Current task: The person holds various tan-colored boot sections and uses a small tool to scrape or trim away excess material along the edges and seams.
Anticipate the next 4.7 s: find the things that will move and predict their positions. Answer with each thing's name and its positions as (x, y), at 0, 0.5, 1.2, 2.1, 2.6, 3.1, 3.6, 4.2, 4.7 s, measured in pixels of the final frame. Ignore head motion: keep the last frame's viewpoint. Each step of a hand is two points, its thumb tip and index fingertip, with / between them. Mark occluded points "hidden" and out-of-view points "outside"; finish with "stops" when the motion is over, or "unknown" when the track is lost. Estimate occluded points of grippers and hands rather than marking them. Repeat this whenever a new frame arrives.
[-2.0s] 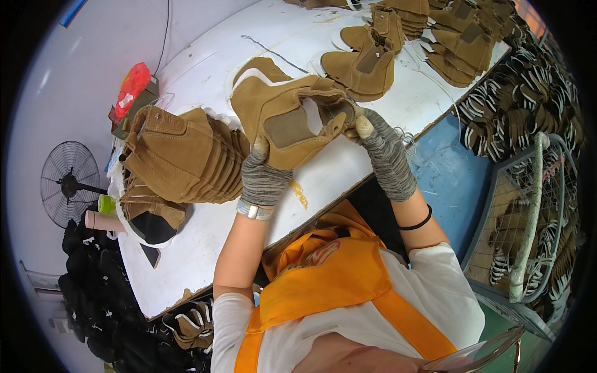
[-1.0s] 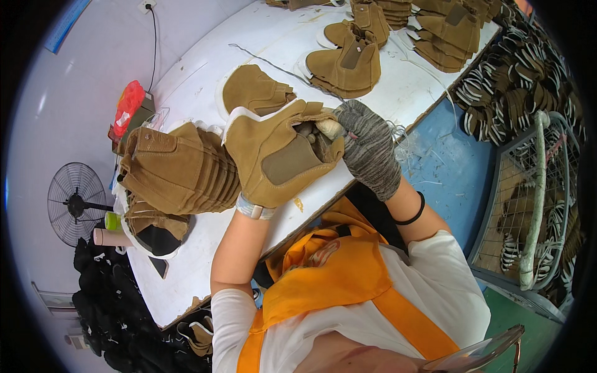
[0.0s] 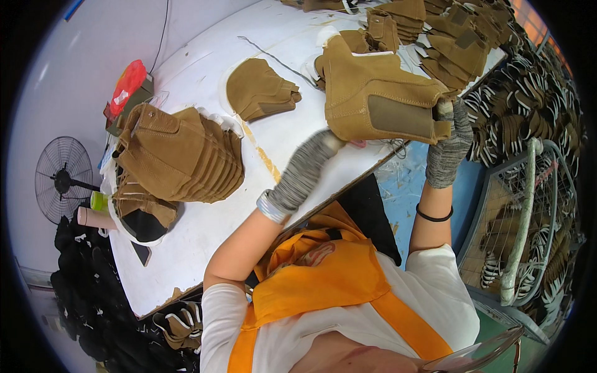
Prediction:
tan suede boot upper with white edging: (375, 98) (318, 102) (311, 114) (275, 130) stops
pink thread snips: (359, 144) hidden hidden (352, 114) (300, 144) (297, 140) (291, 148) (297, 146) (313, 136)
left hand: (338, 151)/(344, 138) (284, 115)/(292, 104) (268, 127)/(278, 111) (260, 140)/(265, 132) (266, 145)/(272, 139) (268, 143)/(275, 133) (266, 143)/(279, 136) (273, 145)/(281, 137) (271, 144)/(281, 136)
right hand: (443, 108)/(444, 93) (386, 129)/(390, 101) (377, 119)/(379, 110) (358, 121)/(359, 118) (307, 150)/(313, 147) (306, 147)/(312, 143) (304, 154)/(304, 147) (310, 151)/(312, 145) (309, 150)/(309, 143)

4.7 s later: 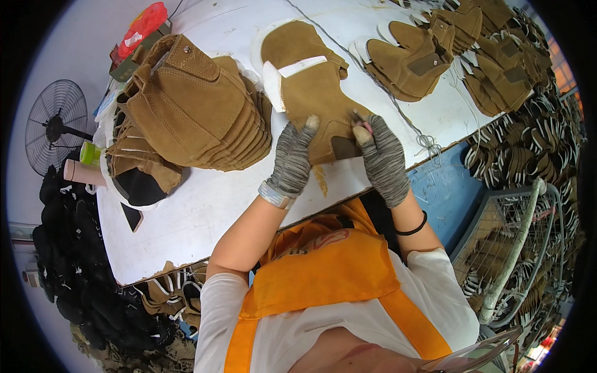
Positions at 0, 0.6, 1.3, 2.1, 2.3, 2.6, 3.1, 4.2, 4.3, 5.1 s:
tan suede boot upper with white edging: (319, 107) (320, 100) (314, 102) (324, 102) (329, 109) (342, 115) (356, 121) (137, 107) (137, 107) (174, 84)
pink thread snips: (364, 123) (359, 129) (359, 130) (380, 118) (381, 118) hidden hidden hidden hidden (394, 124)
left hand: (315, 119)/(322, 112) (325, 128)/(326, 121) (315, 121)/(318, 111) (302, 120)/(313, 95) (295, 112)/(320, 103) (299, 106)/(330, 102) (300, 119)/(303, 84) (121, 109)/(105, 96) (123, 83)/(97, 65) (202, 82)/(150, 52)
right hand: (353, 135)/(353, 128) (341, 134)/(349, 132) (337, 131)/(342, 132) (382, 127)/(385, 111) (380, 122)/(385, 105) (403, 127)/(385, 104) (421, 112)/(394, 81) outside outside/(168, 2) (193, 20)/(183, 19)

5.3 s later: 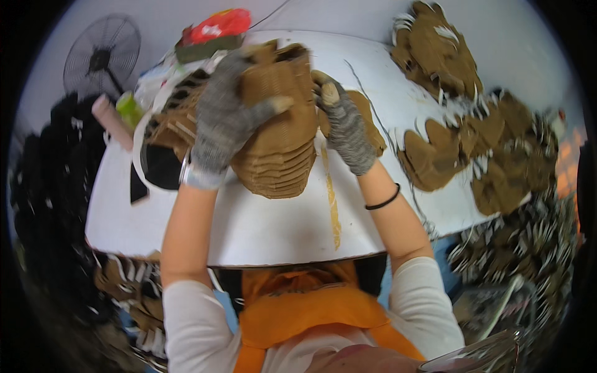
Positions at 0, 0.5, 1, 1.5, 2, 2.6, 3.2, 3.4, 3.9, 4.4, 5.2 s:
tan suede boot upper with white edging: (366, 121) (352, 123) (367, 137) (366, 161) (350, 157) (343, 156) (337, 156) (334, 156) (341, 158) (349, 156) (348, 156)
left hand: (290, 104)/(259, 64) (313, 160)/(302, 115) (315, 190)/(321, 167) (367, 182)/(363, 166) (354, 183)/(351, 176) (341, 181)/(339, 166) (352, 186)/(349, 181) (352, 187)/(348, 184) (347, 189)/(344, 173) (352, 192)/(349, 185) (347, 187)/(344, 170)
right hand: (330, 85)/(321, 77) (366, 158)/(378, 142) (372, 166)/(379, 150) (378, 221)/(391, 207) (366, 193)/(369, 185) (385, 181)/(387, 182) (363, 189)/(363, 183) (363, 187)/(363, 181) (365, 200)/(370, 196) stops

